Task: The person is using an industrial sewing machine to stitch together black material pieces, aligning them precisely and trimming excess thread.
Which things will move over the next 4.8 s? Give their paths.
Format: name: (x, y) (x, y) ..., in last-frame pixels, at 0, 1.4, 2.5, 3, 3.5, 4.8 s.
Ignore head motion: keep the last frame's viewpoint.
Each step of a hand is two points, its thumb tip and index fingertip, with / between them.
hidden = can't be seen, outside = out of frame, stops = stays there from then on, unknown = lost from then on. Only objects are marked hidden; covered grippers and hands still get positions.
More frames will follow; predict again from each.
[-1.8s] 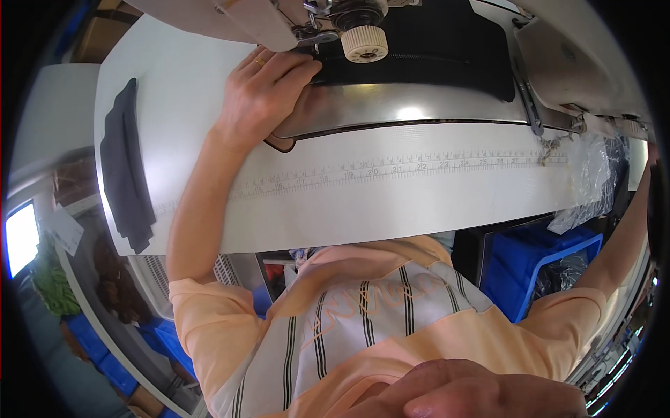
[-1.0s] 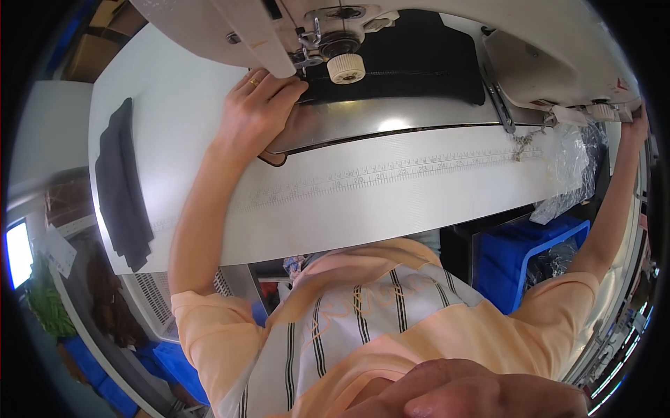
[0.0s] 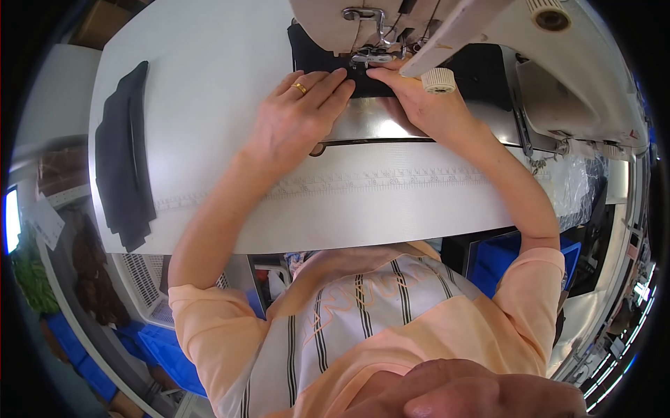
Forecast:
black fabric panel with zipper: (463, 71) (395, 83) (390, 85) stops
left hand: (330, 105)/(347, 82) (321, 90)/(343, 73) (328, 92)/(346, 78) (330, 92)/(346, 78) (331, 92)/(348, 75) (337, 95)/(346, 79)
right hand: (389, 98)/(374, 76) (393, 94)/(367, 74) (392, 87)/(362, 72) (392, 81)/(364, 71) (395, 76)/(365, 70) (392, 87)/(375, 70)

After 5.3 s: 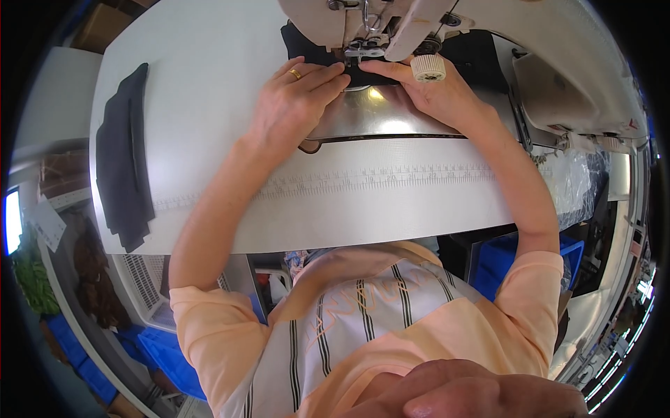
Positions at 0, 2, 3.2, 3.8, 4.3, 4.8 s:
black fabric panel with zipper: (385, 77) (417, 145) (400, 157) (402, 159) (407, 159) (402, 150)
left hand: (336, 91)/(344, 76) (364, 135)/(349, 79) (352, 124)/(354, 85) (358, 131)/(357, 89) (363, 134)/(357, 88) (361, 125)/(356, 80)

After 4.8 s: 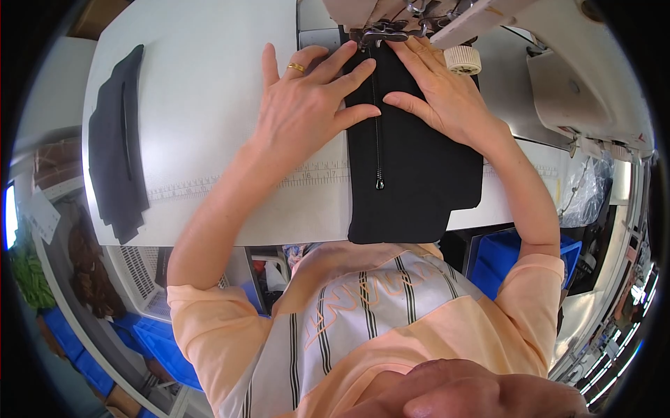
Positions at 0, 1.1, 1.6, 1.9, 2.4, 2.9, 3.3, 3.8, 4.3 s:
black fabric panel with zipper: (412, 141) (415, 134) (420, 104) (414, 105) (409, 135) (409, 116) (414, 128) stops
left hand: (370, 112)/(367, 66) (348, 190)/(349, 125) (390, 168)/(373, 156) (392, 169)/(376, 167) (349, 218)/(378, 186) (359, 229)/(371, 190) (369, 243)/(358, 200) (353, 134)/(361, 109) (361, 141)/(370, 107)
right hand: (387, 97)/(394, 44) (418, 236)/(413, 197) (432, 275)/(439, 267) (423, 188)/(419, 175) (438, 261)/(436, 248) (397, 173)/(378, 148) (400, 204)/(378, 180) (397, 207)/(374, 185) (405, 205)/(378, 184)

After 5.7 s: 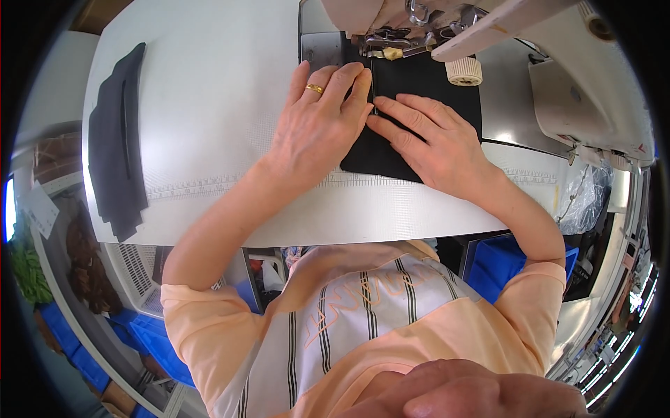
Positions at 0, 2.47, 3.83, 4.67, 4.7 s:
black fabric panel with zipper: (414, 84) (400, 79) (448, 124) (410, 138) (409, 136)
left hand: (359, 107)/(365, 75) (354, 89)/(362, 66) (358, 114)/(359, 89) (370, 121)/(367, 77) (370, 122)/(366, 76)

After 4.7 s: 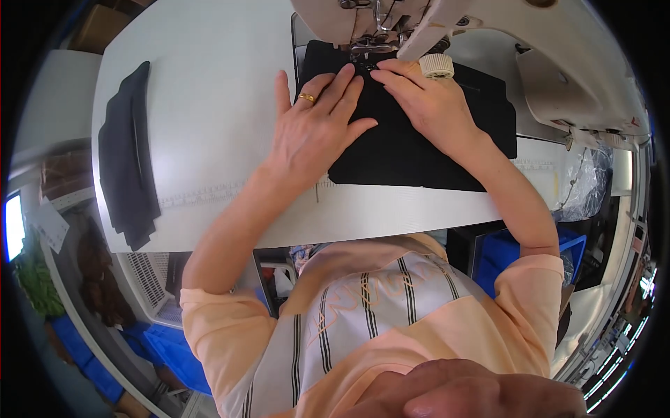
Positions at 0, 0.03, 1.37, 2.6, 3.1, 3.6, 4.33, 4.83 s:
black fabric panel with zipper: (403, 136) (403, 134) (396, 125) (410, 109) (415, 106) (416, 105) (403, 113) (431, 102)
left hand: (364, 123)/(358, 82) (365, 123)/(357, 81) (362, 123)/(350, 75) (364, 111)/(356, 72) (354, 110)/(342, 72) (361, 114)/(359, 75) (345, 118)/(336, 83) (368, 110)/(364, 73)
right hand: (393, 92)/(378, 73) (395, 91)/(378, 73) (395, 96)/(368, 69) (437, 99)/(424, 77) unknown

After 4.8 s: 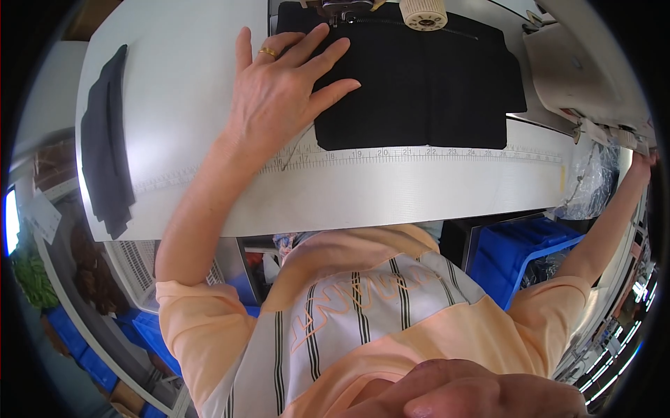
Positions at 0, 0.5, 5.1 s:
black fabric panel with zipper: (408, 82) (393, 81) (367, 95)
left hand: (332, 93)/(325, 53) (324, 91)/(310, 53) (310, 102)/(307, 63)

